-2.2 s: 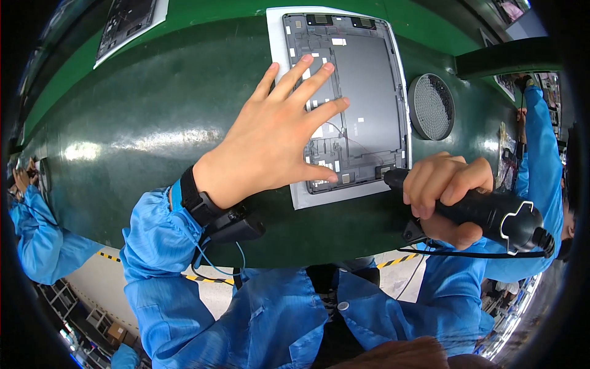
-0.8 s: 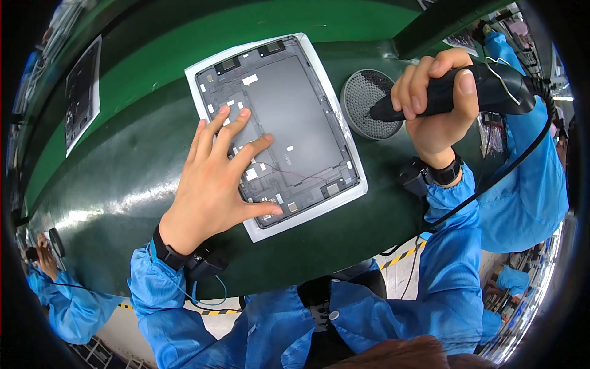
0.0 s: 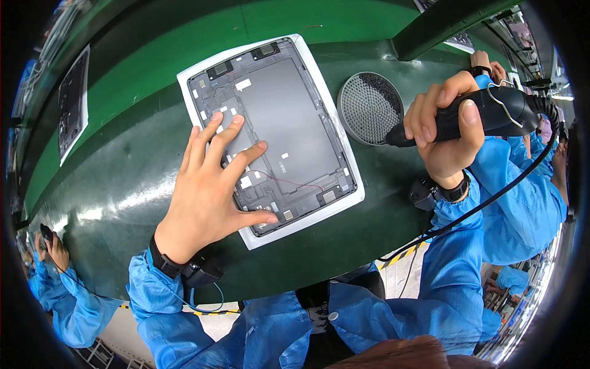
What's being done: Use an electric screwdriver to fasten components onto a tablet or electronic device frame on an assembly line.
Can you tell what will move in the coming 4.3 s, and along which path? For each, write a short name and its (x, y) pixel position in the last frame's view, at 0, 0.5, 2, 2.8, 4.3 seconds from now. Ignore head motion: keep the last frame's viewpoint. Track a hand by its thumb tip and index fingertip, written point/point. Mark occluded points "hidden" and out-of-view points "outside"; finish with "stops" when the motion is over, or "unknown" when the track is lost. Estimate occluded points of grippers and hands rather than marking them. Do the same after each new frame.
black electric screwdriver: (466, 118) (464, 115) (465, 120) (421, 207) (406, 164)
gray tablet frame with white foam sheet: (272, 137) (270, 137) (267, 137) (237, 160) (202, 209)
left hand: (268, 217)/(259, 148) (267, 218)/(258, 148) (260, 199)/(252, 144) (261, 190)/(255, 141) (243, 170)/(206, 117)
right hand: (471, 105)/(444, 100) (468, 100)/(441, 97) (473, 109)/(445, 103) (429, 238)/(402, 186) (384, 191)/(381, 148)

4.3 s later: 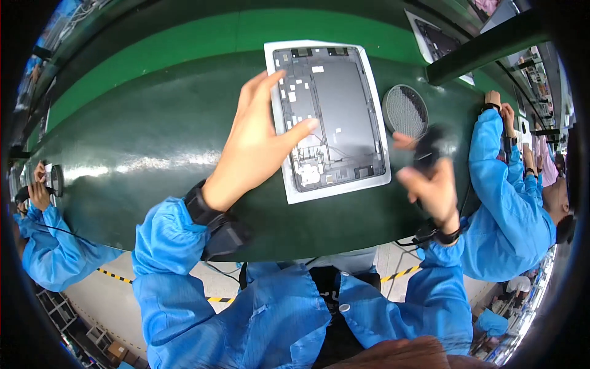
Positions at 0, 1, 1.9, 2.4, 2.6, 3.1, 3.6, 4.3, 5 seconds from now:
black electric screwdriver: (430, 155) (374, 164) (374, 170) (372, 168) (371, 165) (369, 162) (368, 164) (372, 165) (483, 127)
gray tablet frame with white foam sheet: (329, 118) (254, 19) outside stops
gray tablet frame with white foam sheet: (438, 42) (438, 42) (438, 42) (438, 42) (438, 42) (438, 42) (438, 42) (403, 34) (269, 90)
left hand: (307, 133)/(290, 82) (209, 18)/(203, 15) (374, 83)/(376, 74) (388, 97)/(387, 90) (392, 96)/(391, 90) (391, 94)/(391, 90) (418, 105)/(419, 101) (368, 28)/(353, 25) (189, 70)/(192, 64)
right hand: (412, 173)/(412, 142) (367, 175)/(362, 185) (367, 186)/(363, 190) (365, 184)/(360, 187) (364, 184)/(364, 190) (365, 182)/(370, 191) (361, 182)/(371, 198) (366, 176)/(366, 185) (490, 109)/(472, 120)

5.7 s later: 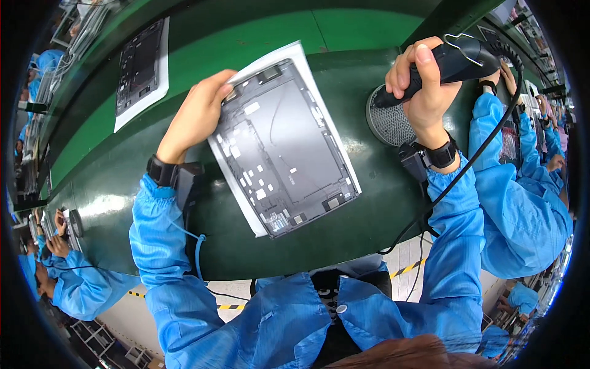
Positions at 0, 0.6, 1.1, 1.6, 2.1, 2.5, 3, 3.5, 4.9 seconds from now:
black electric screwdriver: (438, 69) (435, 70) (402, 156) (380, 162) (383, 172) (381, 171) (424, 128) (442, 91) (456, 79)
gray tablet frame with white foam sheet: (284, 148) (294, 139) (285, 124) (278, 126) (280, 125) (281, 124) (283, 123) (293, 118) hidden
left hand: (228, 85)/(234, 74) (284, 176)/(280, 119) (293, 157)/(294, 108) (298, 156)/(296, 106) unknown
right hand: (415, 45)/(411, 58) (423, 45)/(416, 53) (409, 166)/(395, 140) (388, 180)/(378, 148) (379, 194)/(376, 157) (360, 197)/(366, 158) (474, 109)/(437, 102) (434, 71)/(428, 79) (448, 57)/(442, 62)

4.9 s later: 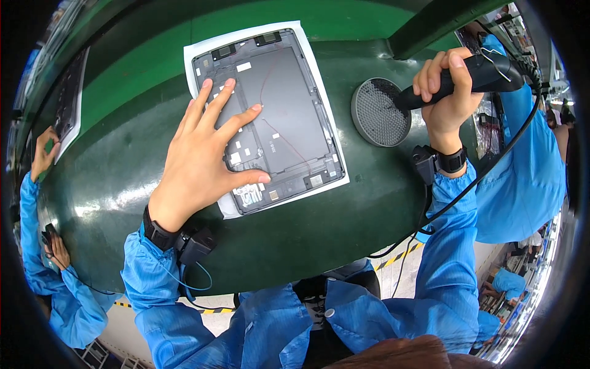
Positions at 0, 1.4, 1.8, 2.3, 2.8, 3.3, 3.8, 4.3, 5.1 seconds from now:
black electric screwdriver: (461, 81) (418, 168) (423, 171) (423, 177) (376, 169) (332, 170) (330, 164) (319, 127) (371, 197)
gray tablet frame with white foam sheet: hidden (263, 126) (262, 124) (265, 125) (257, 122) (262, 103) (253, 104) (185, 106) (182, 5)
right hand: (454, 56)/(446, 61) (424, 194)/(405, 157) (393, 200)/(390, 166) (387, 195)/(384, 165) (363, 204)/(352, 160) (343, 216)/(336, 168) (341, 210)/(338, 151) (325, 160)/(333, 128) (421, 94)/(362, 15)

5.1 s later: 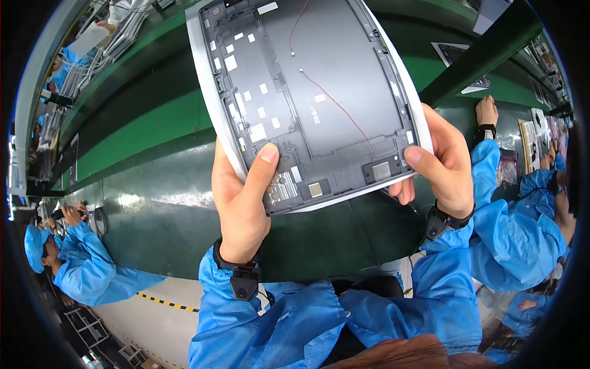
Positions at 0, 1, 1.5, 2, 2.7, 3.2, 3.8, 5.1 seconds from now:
gray tablet frame with white foam sheet: (309, 101) (306, 112) (302, 124) (303, 126) (309, 123) (312, 122) (314, 122) (325, 131)
left hand: (266, 146)/(253, 117) (277, 161)/(252, 122) (275, 169)/(239, 129) (276, 164)/(241, 127) (279, 151)/(258, 119) (284, 148)/(265, 122) (282, 142)/(271, 118) (288, 153)/(289, 133)
right hand: (406, 151)/(387, 108) (414, 170)/(399, 105) (417, 171)/(405, 104) (419, 173)/(408, 106) (423, 177)/(415, 105) (425, 176)/(414, 105) (428, 177)/(414, 109) (444, 180)/(400, 129)

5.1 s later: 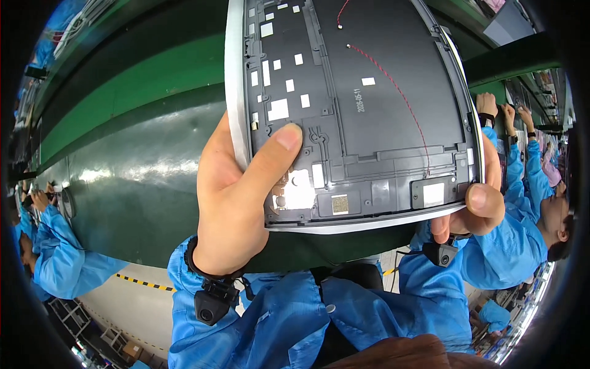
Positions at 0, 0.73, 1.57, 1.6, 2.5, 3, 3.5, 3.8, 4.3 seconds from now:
black electric screwdriver: hidden hidden hidden hidden (349, 201) (353, 205) (353, 207) (356, 207) (416, 229)
gray tablet frame with white foam sheet: (352, 103) (339, 112) (242, 149) (238, 140) (263, 17) (275, 20) (246, 18) (236, 18) (236, 18)
gray tablet frame with white foam sheet: hidden hidden hidden hidden (417, 37) (417, 37) (417, 37) (404, 33) (355, 62)
left hand: (291, 128)/(289, 101) (292, 137)/(269, 93) (292, 154)/(248, 91) (290, 141)/(249, 88) (304, 47)/(297, 39) (347, 32)/(333, 27) (307, 37)/(297, 26) (350, 32)/(335, 32) (264, 63)/(263, 62)
right hand: (483, 190)/(427, 115) (469, 198)/(441, 112) (452, 187)/(436, 113) (450, 183)/(434, 111) (352, 212)/(360, 189) (350, 218)/(354, 194) (354, 216)/(359, 194) (350, 218)/(355, 196) (410, 213)/(429, 199)

